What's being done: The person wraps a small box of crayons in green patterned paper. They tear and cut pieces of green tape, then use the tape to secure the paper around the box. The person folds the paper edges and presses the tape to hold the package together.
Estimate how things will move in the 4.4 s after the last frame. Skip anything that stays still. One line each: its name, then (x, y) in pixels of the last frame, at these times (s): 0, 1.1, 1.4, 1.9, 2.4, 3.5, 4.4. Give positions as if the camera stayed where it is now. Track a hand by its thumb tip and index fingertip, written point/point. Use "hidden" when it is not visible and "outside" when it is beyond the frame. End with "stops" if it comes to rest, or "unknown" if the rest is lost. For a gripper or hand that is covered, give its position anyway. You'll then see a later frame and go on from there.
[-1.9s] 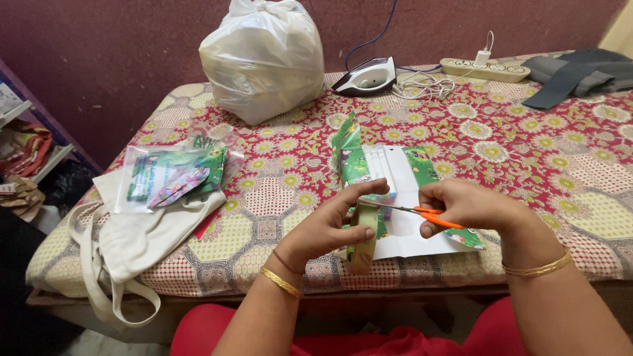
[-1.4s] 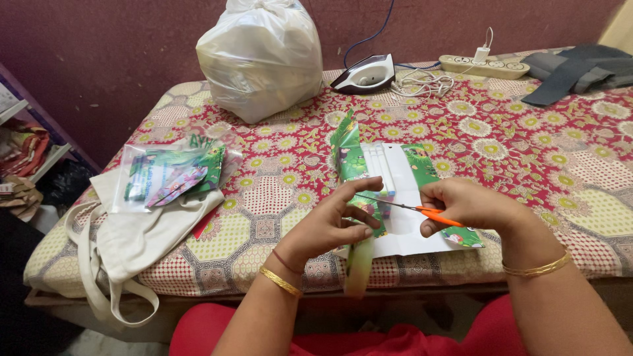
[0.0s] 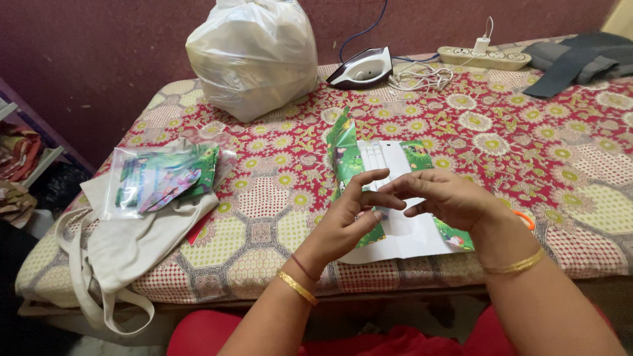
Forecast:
green patterned wrapping paper: (401, 220) (397, 200) (390, 202) (386, 202) (385, 202) (386, 202) (390, 206)
left hand: (379, 216)/(386, 174) (393, 234)/(361, 187) (372, 227)/(366, 197) (374, 230)/(368, 204) (374, 231)/(370, 205) (375, 231)/(371, 205) (319, 244)/(305, 222)
right hand: (408, 181)/(389, 192) (394, 169)/(396, 166) (389, 169)/(391, 162) (368, 179)/(367, 172) (369, 183)/(370, 176) (371, 189)/(389, 184) (406, 233)/(409, 224)

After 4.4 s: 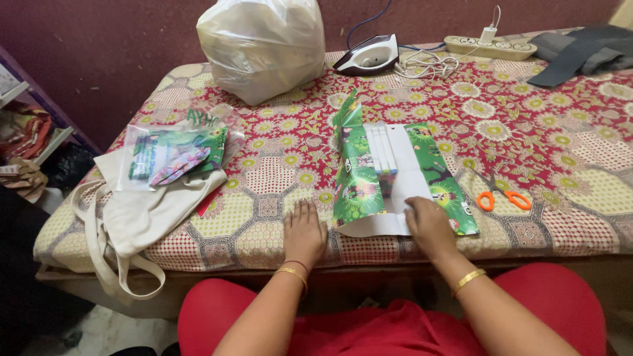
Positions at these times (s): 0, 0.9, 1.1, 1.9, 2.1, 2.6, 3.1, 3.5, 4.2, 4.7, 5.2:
roll of tape: hidden hidden hidden (300, 175) (300, 175) (300, 175) (300, 175) (372, 194) (370, 142) (367, 144) (320, 235)
left hand: (323, 220)/(310, 199) (325, 253)/(313, 225) (324, 242)/(314, 214) (269, 190)/(271, 184) (266, 200)/(273, 195) (310, 206)/(326, 203) (341, 225)/(362, 229) (339, 220)/(350, 220) (369, 201)/(362, 184) (352, 192)/(347, 170) (314, 280)/(311, 265)
right hand: (408, 210)/(411, 202) (397, 253)/(394, 235) (397, 242)/(395, 224) (381, 249)/(374, 228) (375, 259)/(364, 241) (382, 256)/(374, 244) (392, 251)/(390, 248) (372, 253)/(369, 232) (385, 266)/(391, 235) (389, 304)/(387, 291) (389, 303)/(387, 299)

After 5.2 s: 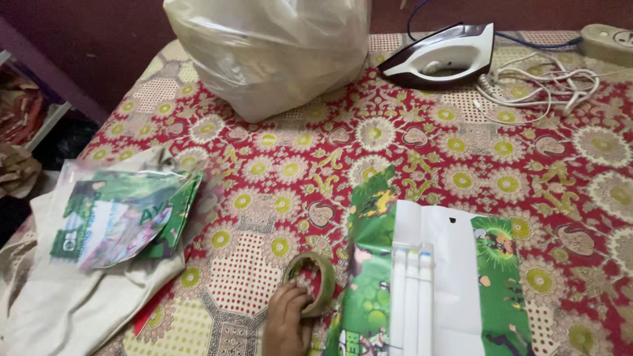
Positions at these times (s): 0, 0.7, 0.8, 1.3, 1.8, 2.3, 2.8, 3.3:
roll of tape: (310, 283) (292, 222) (286, 210) (309, 189) stops
green patterned wrapping paper: (435, 287) (435, 287) (435, 287) (400, 194) (419, 183) (398, 176) (384, 181) (388, 184)
small box of crayons: (412, 302) (412, 302) (412, 302) (412, 302) (397, 170) (396, 168) hidden hidden
left hand: (307, 316)/(304, 301) (295, 245)/(293, 230) (290, 228)/(291, 214) (366, 240)/(334, 195) (355, 227)/(359, 209) (460, 250)/(425, 208) (348, 173)/(334, 145) (354, 171)/(357, 167)
right hand: (386, 342)/(385, 335) (418, 333)/(420, 337) (437, 300)/(445, 301) (446, 217)/(456, 219) (496, 160)/(491, 163) (459, 136)/(461, 131) (415, 216)/(415, 199) (407, 228)/(420, 197)

